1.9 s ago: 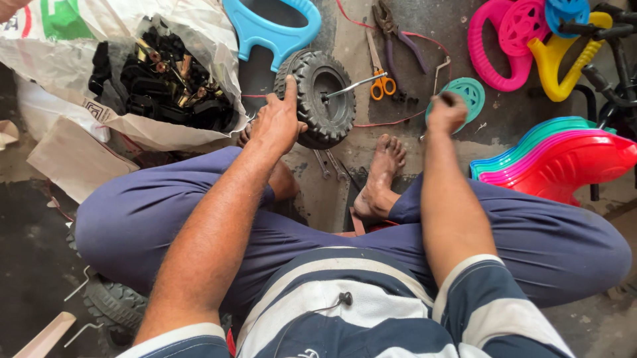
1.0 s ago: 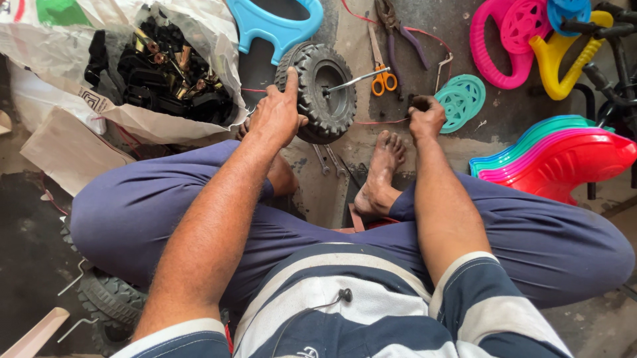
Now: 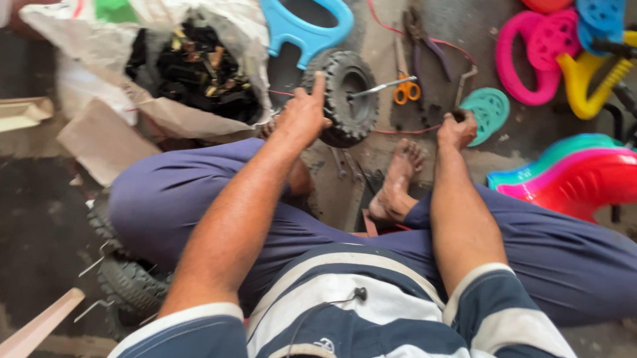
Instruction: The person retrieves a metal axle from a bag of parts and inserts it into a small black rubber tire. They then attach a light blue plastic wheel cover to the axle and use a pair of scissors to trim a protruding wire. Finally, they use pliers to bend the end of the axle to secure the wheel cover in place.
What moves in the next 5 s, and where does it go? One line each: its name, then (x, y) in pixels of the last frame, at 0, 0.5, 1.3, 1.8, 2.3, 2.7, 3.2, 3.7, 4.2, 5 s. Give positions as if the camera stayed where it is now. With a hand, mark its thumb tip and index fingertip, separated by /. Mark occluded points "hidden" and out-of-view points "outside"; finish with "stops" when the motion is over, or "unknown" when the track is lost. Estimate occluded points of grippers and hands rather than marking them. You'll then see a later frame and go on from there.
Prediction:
black rubber tire: (341, 98) (339, 99) (332, 105) (331, 101) (337, 102) (336, 99) (340, 91) (354, 105) (362, 103) (353, 95)
bent metal axle rod: (381, 87) (377, 88) (370, 94) (373, 90) (378, 91) (378, 88) (386, 80) (389, 91) (395, 91) (395, 84)
left hand: (329, 124)/(317, 71) (327, 125)/(315, 71) (321, 127)/(309, 76) (322, 125)/(310, 74) (326, 128)/(315, 75) (324, 128)/(313, 74) (325, 109)/(318, 61) (339, 122)/(330, 68) (343, 121)/(334, 67) (339, 120)/(328, 64)
right hand: (449, 112)/(456, 109) (421, 111)/(429, 106) (397, 89)/(412, 77) (359, 104)/(370, 82) (420, 92)/(432, 83) (440, 112)/(446, 105) (437, 83)/(443, 77) (430, 74)/(439, 63) (404, 89)/(420, 74) (376, 104)/(387, 82)

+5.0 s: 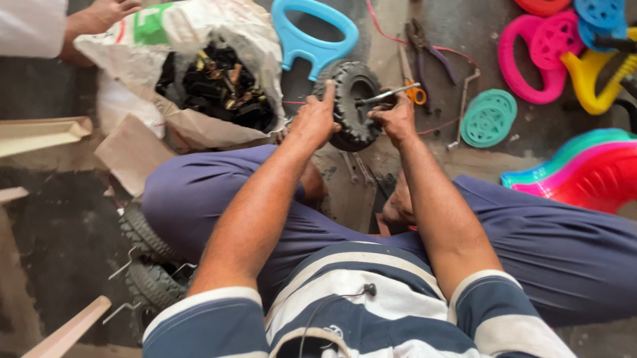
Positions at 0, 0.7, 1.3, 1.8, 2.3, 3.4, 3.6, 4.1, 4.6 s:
teal plastic wheel cover: (485, 122) (480, 123) (425, 81) (409, 85) (401, 81) (354, 105) (353, 103) (357, 102) (359, 105)
right hand: (372, 114)/(381, 94) (471, 131)/(513, 129) (424, 95)/(427, 75) (407, 98)/(405, 89) (403, 103)/(409, 69) (356, 130)/(355, 107) (370, 112)/(374, 104) (358, 111)/(363, 100) (367, 114)/(370, 103)

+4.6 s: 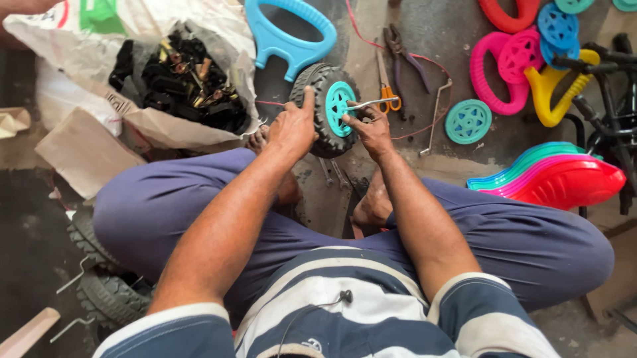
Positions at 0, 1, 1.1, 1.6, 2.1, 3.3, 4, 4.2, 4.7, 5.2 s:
small black spacer: hidden hidden hidden (417, 106) (391, 105) (389, 106) (374, 110) (344, 114) stops
left hand: (317, 134)/(306, 85) (323, 138)/(313, 82) (322, 139)/(312, 83) (314, 130)/(309, 85) (315, 136)/(307, 87) (316, 135)/(306, 86) (315, 135)/(306, 88) (309, 127)/(306, 88) (305, 120)/(304, 88) (310, 122)/(307, 90)
right hand: (348, 119)/(352, 107) (412, 117)/(417, 112) (405, 117)/(414, 112) (431, 101)/(423, 100) (395, 108)/(390, 102) (385, 109)/(386, 103) (371, 116)/(379, 102) (362, 124)/(368, 104) (351, 123)/(361, 99) (347, 120)/(362, 99)

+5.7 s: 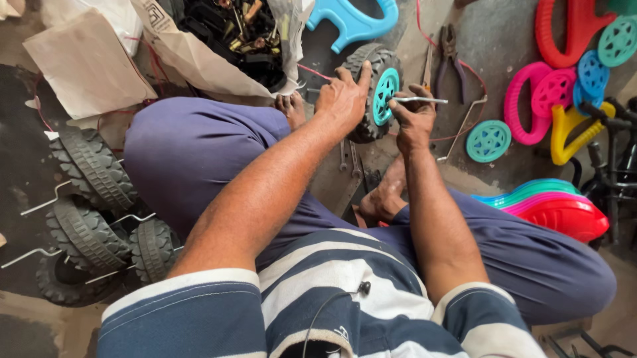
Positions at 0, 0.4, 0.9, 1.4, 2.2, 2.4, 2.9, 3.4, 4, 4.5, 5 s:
black rubber tire: (371, 92) (377, 93) (392, 104) (392, 104) (392, 104) (392, 104) (386, 97) (380, 100) stops
bent metal axle rod: (416, 98) (423, 103) (444, 105) (444, 105) (439, 105) (438, 105) (435, 106) (426, 106) stops
teal plastic wheel cover: (385, 95) (391, 98) (411, 106) (411, 106) (411, 106) (411, 106) (401, 101) (394, 103) stops
brass-colored metal bracket: hidden hidden hidden hidden (477, 101) (486, 112) (474, 116) (464, 114) (458, 118) stops
small black spacer: (391, 97) (402, 101) (416, 106) (416, 106) (410, 104) (409, 103) (406, 102) (398, 105) stops
left hand: (355, 94)/(362, 60) (363, 94)/(368, 60) (294, 17)/(277, 0) (285, 28)/(274, 21) (478, 113)/(488, 88) (485, 127)/(490, 103) (388, 139)/(397, 52) (381, 141)/(389, 53) stops
right hand: (391, 103)/(411, 86) (399, 106)/(419, 90) (460, 124)/(479, 114) (480, 154)/(498, 143) (486, 153)/(529, 126) (479, 142)/(505, 119) (463, 121)/(475, 107) (451, 113)/(465, 100) (451, 121)/(461, 104) (446, 120)/(455, 105) (446, 121)/(454, 108)

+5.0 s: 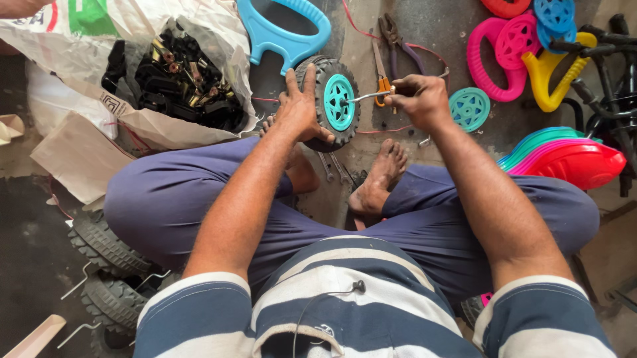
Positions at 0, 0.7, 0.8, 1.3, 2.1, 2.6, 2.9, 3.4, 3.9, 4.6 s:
black rubber tire: (326, 102) (328, 101) (327, 103) (329, 99) (324, 94) (330, 91) (331, 94) (342, 85) stops
bent metal axle rod: (369, 95) (368, 95) (369, 97) (357, 101) (361, 94) (372, 86) (377, 88) (402, 82) stops
teal plastic wheel cover: (338, 101) (340, 99) (339, 102) (341, 101) (335, 96) (342, 91) (345, 94) (361, 78) stops
orange-handled scissors: (382, 78) (382, 78) (382, 78) (382, 78) (382, 78) (382, 78) (382, 78) (382, 78) (382, 78) (395, 60)
brass-colored metal bracket: (396, 92) (389, 99) (388, 89) hidden hidden (398, 83) (402, 88) (431, 130) (385, 101) (354, 77)
left hand: (332, 143)/(308, 62) (330, 141)/(310, 60) (330, 144)/(311, 65) (329, 143)/(312, 63) (325, 139)/(307, 57) (332, 135)/(311, 56) (337, 137)/(314, 57) (392, 135)/(380, 92) (377, 100)/(388, 89) (356, 87)/(356, 67)
right hand: (387, 99)/(391, 84) (391, 74)/(384, 94) (386, 63)/(379, 86) (362, 78)/(370, 96) (368, 56)/(368, 86) (387, 91)/(390, 74) (402, 85)/(407, 75) (441, 128)/(449, 112) (440, 37)/(446, 41) (393, 74)/(401, 65)

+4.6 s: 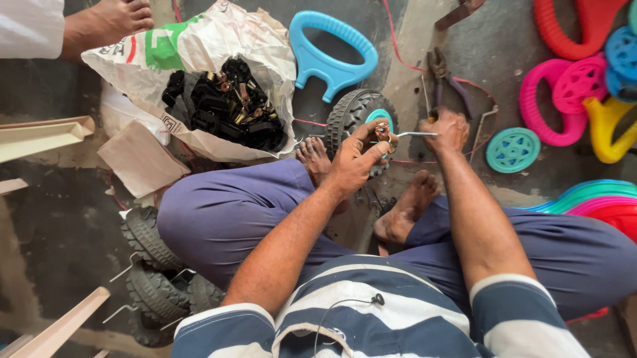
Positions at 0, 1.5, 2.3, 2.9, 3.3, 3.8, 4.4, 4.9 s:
orange-handled scissors: (429, 109) (459, 239) (450, 240) (464, 249) (481, 260) (460, 244) (451, 252) (467, 254)
brass-colored metal bracket: (384, 134) (431, 178) (428, 173) (417, 162) (420, 164) (436, 183) stops
left hand: (385, 145)/(387, 124) (430, 185)/(437, 168) (428, 180)/(433, 166) (421, 170)/(424, 157) (427, 176)/(431, 156) (436, 190)/(444, 176) (430, 187)/(439, 175) (434, 192)/(442, 179)
right hand: (425, 123)/(434, 114) (454, 258)/(465, 233) (458, 255)/(465, 228) (461, 262)/(472, 249) (479, 273)/(493, 261) (463, 271)/(472, 259) (432, 289)/(450, 258) (459, 274)/(474, 247)

